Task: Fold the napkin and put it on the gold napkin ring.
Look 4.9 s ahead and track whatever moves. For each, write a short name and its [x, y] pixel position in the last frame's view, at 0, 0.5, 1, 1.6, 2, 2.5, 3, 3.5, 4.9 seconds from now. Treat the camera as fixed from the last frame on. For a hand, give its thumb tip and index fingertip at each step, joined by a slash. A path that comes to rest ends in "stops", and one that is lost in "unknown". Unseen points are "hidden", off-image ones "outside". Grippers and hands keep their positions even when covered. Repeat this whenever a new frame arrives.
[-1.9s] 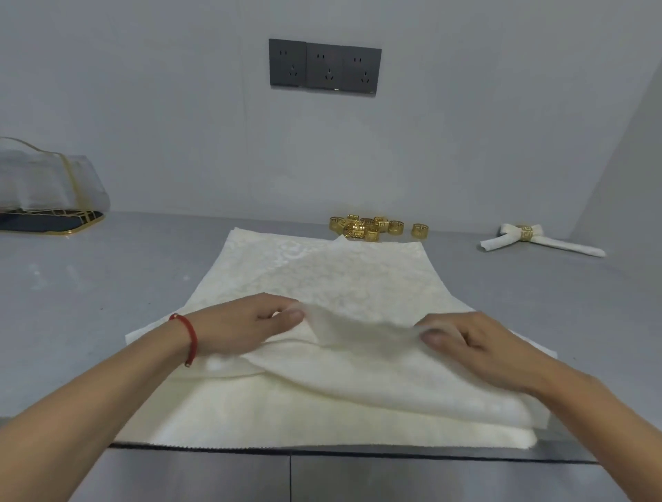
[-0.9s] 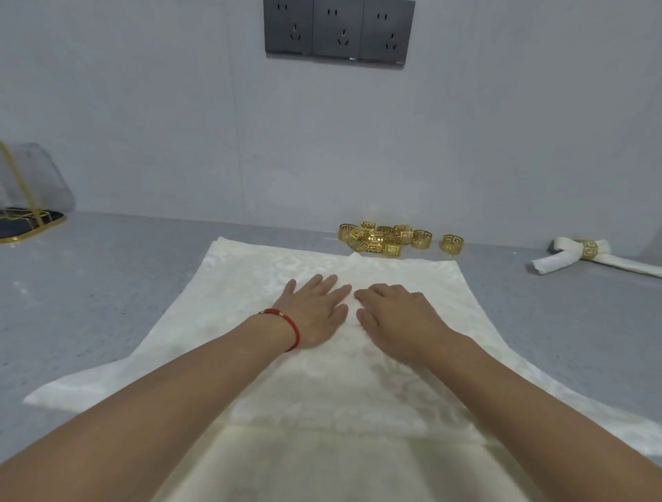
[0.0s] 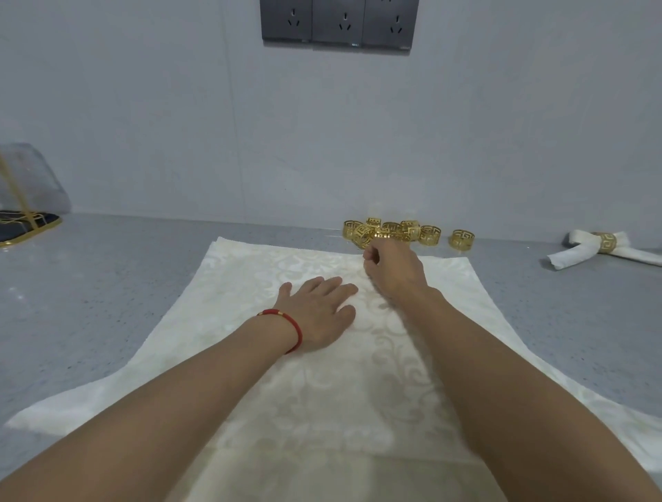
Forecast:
white patterned cloth napkin: [354, 367] [363, 366] [359, 370] [362, 377] [365, 379] [364, 373] stops
left hand: [346, 302]/[356, 287] [343, 262]/[345, 273] [346, 261]/[354, 271] [346, 266]/[351, 269] [334, 272]/[350, 275] [336, 274]/[347, 275] [339, 278]/[347, 273] [328, 282]/[336, 284] [308, 299]/[314, 311]
right hand: [377, 261]/[368, 263] [385, 278]/[371, 275] [374, 271]/[369, 272] [369, 272]/[367, 271] [387, 276]/[372, 279] [386, 276]/[383, 280] [391, 282]/[384, 288] [400, 292]/[390, 286] [412, 305]/[413, 307]

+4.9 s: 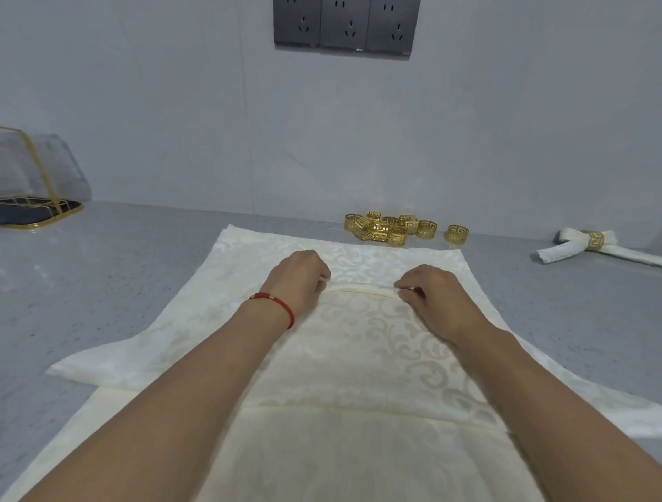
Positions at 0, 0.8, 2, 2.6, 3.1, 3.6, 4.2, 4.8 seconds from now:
white patterned cloth napkin: [362, 347] [362, 350] [366, 334] [368, 322] [367, 322] [367, 316] [363, 308] [363, 316]
left hand: [310, 280]/[315, 290] [311, 282]/[319, 282] [289, 291]/[313, 297] [290, 280]/[310, 282] [300, 295]/[312, 286] [297, 290]/[307, 296] [285, 290]/[302, 290] [291, 309]/[305, 303]
right hand: [405, 289]/[406, 291] [413, 294]/[410, 298] [430, 303]/[417, 304] [430, 299]/[424, 299] [424, 309]/[423, 309] [430, 313]/[426, 313] [426, 306]/[423, 301] [422, 317]/[418, 314]

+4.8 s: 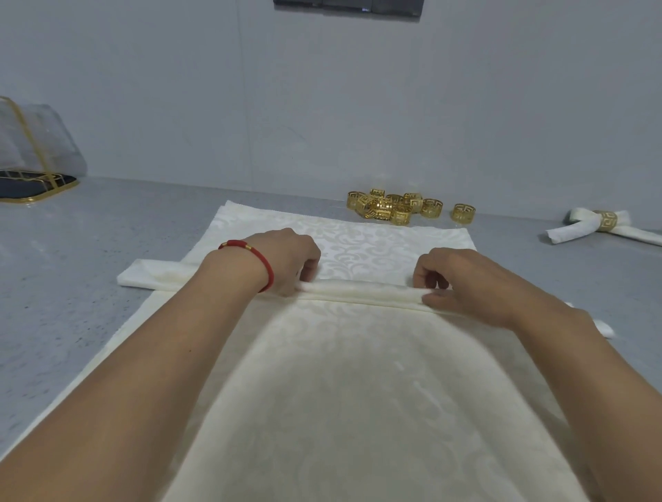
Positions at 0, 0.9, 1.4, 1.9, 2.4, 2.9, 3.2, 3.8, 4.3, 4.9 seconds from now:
white patterned cloth napkin: [364, 293] [335, 293] [333, 296] [365, 310] [384, 304] [389, 303] [395, 302] [381, 310] [367, 308] [374, 294]
left hand: [290, 285]/[305, 279] [318, 290]/[312, 285] [315, 289]/[298, 284] [334, 299]/[337, 298] [357, 288]/[345, 295] [360, 287]/[344, 293] [362, 286]/[347, 289] [360, 294]/[339, 298] [360, 293]/[348, 297] [358, 291]/[351, 284]
right hand: [425, 295]/[421, 291] [344, 283]/[348, 257] [334, 284]/[345, 256] [342, 297]/[356, 253] [413, 288]/[436, 298] [414, 292]/[431, 292] [426, 289]/[419, 301] [399, 315]/[414, 300] [376, 316]/[403, 295] [377, 306]/[372, 272]

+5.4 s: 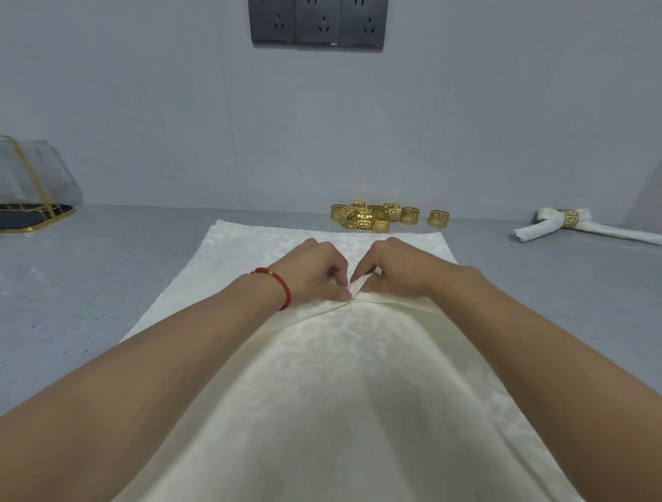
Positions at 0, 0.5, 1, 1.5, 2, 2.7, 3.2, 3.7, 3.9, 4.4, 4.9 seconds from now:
white patterned cloth napkin: [357, 292] [358, 288] [351, 267] [320, 248] [333, 235] [349, 238] [353, 242] [355, 252] [356, 255] [363, 256] [371, 252]
gold napkin ring: [380, 226] [380, 226] [380, 226] [377, 226] [456, 237] [456, 253] [415, 267] [412, 271] [416, 267] [403, 267] [391, 259]
left hand: [350, 295]/[343, 290] [350, 298]/[343, 286] [333, 275]/[329, 256] [299, 252]/[296, 246] [301, 257]/[297, 253] [309, 254]/[308, 251] [316, 256]/[315, 252] [326, 266]/[321, 259] [327, 267]/[321, 260] [331, 267]/[332, 261] [341, 267]/[344, 258]
right hand: [362, 284]/[348, 285] [367, 286]/[350, 286] [383, 236]/[374, 243] [383, 222]/[383, 223] [460, 235]/[459, 239] [461, 254]/[462, 236] [416, 282]/[426, 255] [417, 289]/[420, 264] [423, 285]/[426, 261] [406, 284]/[409, 263] [397, 270]/[402, 251]

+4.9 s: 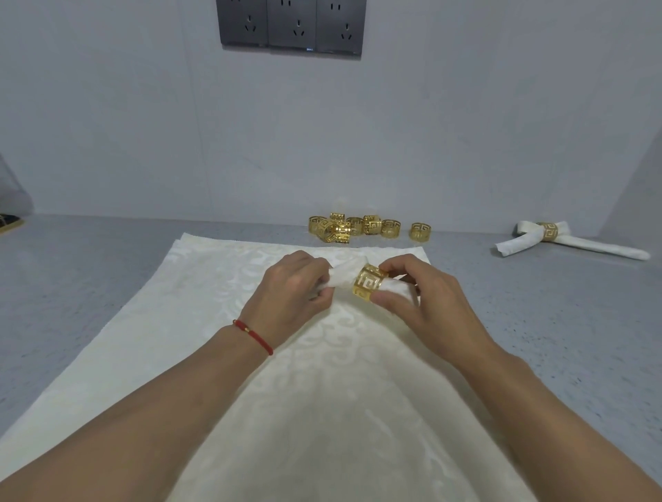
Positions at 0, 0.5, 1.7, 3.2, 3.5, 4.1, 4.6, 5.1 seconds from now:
white patterned cloth napkin: [348, 273] [351, 288] [325, 259] [354, 275] [359, 273] [350, 264] [359, 268] [363, 273]
gold napkin ring: [368, 282] [374, 292] [435, 280] [390, 289] [385, 278] [374, 271] [383, 272] [385, 278]
left hand: [315, 289]/[319, 279] [334, 301]/[328, 293] [289, 272]/[280, 266] [317, 290]/[320, 280] [326, 285]/[328, 285] [319, 277]/[321, 273] [324, 276]/[328, 283] [331, 280]/[336, 286]
right hand: [375, 293]/[380, 272] [390, 287]/[389, 261] [420, 304]/[422, 263] [368, 309]/[382, 258] [358, 289]/[382, 242] [381, 271]/[397, 271] [382, 266]/[381, 271] [383, 279]/[383, 273]

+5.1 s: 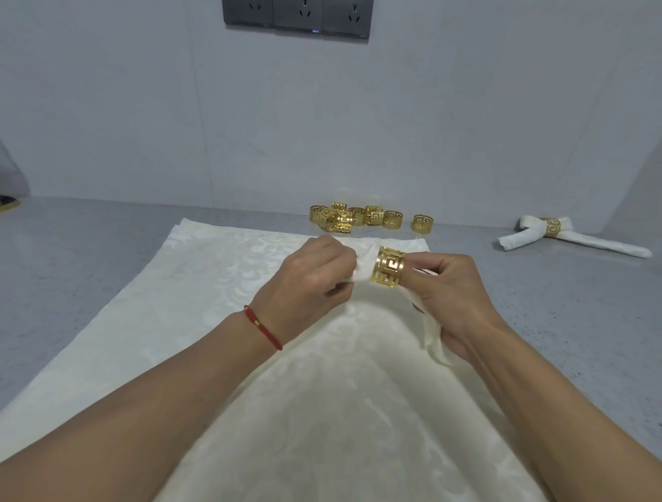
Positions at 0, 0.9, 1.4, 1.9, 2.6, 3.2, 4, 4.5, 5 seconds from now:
white patterned cloth napkin: [365, 262] [362, 274] [367, 286] [365, 277] [464, 282] [590, 277] [562, 236] [570, 236] [570, 236]
gold napkin ring: [388, 267] [347, 272] [375, 278] [382, 271] [483, 278] [605, 275] [570, 235] [577, 234] [577, 234]
left hand: [333, 268]/[338, 274] [360, 287]/[353, 260] [349, 286]/[356, 261] [360, 265]/[369, 258] [451, 266]/[443, 277] [579, 259]/[561, 258] [545, 225]/[532, 217] [510, 238]/[513, 228] [340, 453]/[327, 397]
right hand: [385, 268]/[386, 263] [392, 264]/[396, 266] [402, 257]/[390, 261] [379, 282]/[385, 251] [485, 271]/[485, 258] [635, 266]/[625, 263] [599, 257]/[599, 247] [576, 280]/[578, 269] outside/[396, 453]

